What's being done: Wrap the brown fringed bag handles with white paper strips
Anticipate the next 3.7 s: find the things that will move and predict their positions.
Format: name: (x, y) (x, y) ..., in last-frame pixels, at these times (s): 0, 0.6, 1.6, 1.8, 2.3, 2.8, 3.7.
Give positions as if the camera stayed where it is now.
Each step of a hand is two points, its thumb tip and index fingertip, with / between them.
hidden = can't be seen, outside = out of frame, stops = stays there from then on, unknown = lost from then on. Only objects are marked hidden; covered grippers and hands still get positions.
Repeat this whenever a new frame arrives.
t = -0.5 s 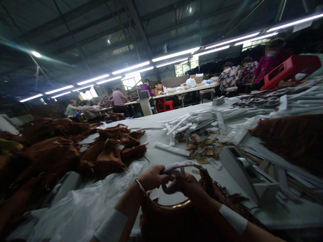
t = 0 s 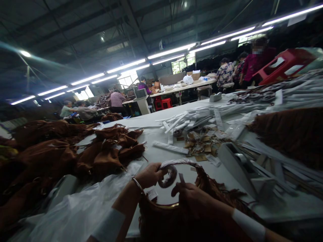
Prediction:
brown fringed bag: (174, 220) (174, 219) (199, 205) (198, 204) (182, 215) (179, 216) (181, 218)
left hand: (167, 171)/(166, 175) (168, 169)/(166, 174) (165, 172)/(160, 160) (167, 171)/(169, 178) (162, 167)/(165, 175) (166, 172)/(165, 180) (171, 185)/(169, 189)
right hand: (174, 181)/(174, 195) (172, 182)/(177, 189) (167, 173)/(164, 172) (166, 172)/(164, 177) (165, 176)/(167, 184) (168, 171)/(167, 177) (167, 180)/(168, 182)

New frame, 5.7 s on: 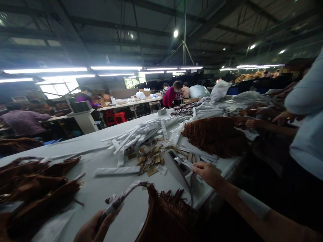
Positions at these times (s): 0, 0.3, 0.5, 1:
brown fringed bag: hidden (160, 233) outside outside
coiled paper-wrapped strap: hidden (112, 206) (111, 207) (103, 209)
right hand: (193, 169)/(194, 174) (195, 192)/(200, 200) (159, 205)/(163, 213) (102, 224)/(115, 229)

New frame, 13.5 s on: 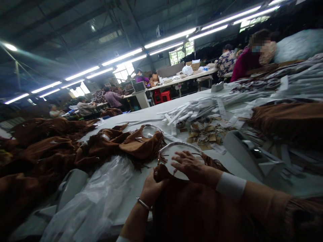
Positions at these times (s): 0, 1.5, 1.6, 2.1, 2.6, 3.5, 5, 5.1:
brown fringed bag: (197, 212) (205, 203) (206, 204) (206, 206) (205, 208) hidden (210, 160) (211, 163)
brown cardboard hang tag: hidden hidden hidden hidden hidden hidden (199, 106) (196, 111)
left hand: (168, 181)/(162, 169) (182, 177)/(175, 176) (181, 178)/(176, 177) (179, 173)/(178, 175) (171, 164)/(168, 163) unknown
right hand: (179, 171)/(174, 169) (182, 187)/(178, 186) (182, 186)/(179, 186) (181, 184)/(182, 186) (186, 186)/(185, 187) (205, 130)/(203, 131) (202, 110)/(202, 114) (199, 116)/(200, 120)

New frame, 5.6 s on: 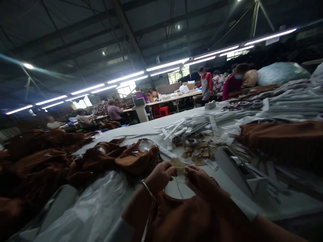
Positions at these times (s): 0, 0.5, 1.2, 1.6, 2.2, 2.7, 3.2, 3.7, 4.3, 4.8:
brown fringed bag: (187, 218) (187, 218) (175, 211) (174, 211) (173, 212) (174, 212) (174, 212) (172, 209) (189, 217) (187, 204)
brown cardboard hang tag: (178, 164) hidden hidden hidden hidden (163, 184) (164, 178) hidden hidden hidden
left hand: (178, 169)/(176, 173) (181, 183)/(182, 183) (153, 179)/(153, 182) (155, 179)/(156, 184) (153, 182)/(153, 183) (147, 177)/(146, 180) (144, 177)/(145, 171) (159, 178)/(152, 161) (144, 169)/(141, 164) (172, 160)/(172, 160)
right hand: (184, 169)/(186, 172) (172, 177)/(167, 169) (163, 179)/(163, 184) (158, 181)/(157, 184) (156, 182)/(157, 186) (164, 191)/(161, 188) (162, 180)/(160, 172) (159, 168)/(157, 164) (193, 168)/(193, 162) (189, 159)/(187, 160)

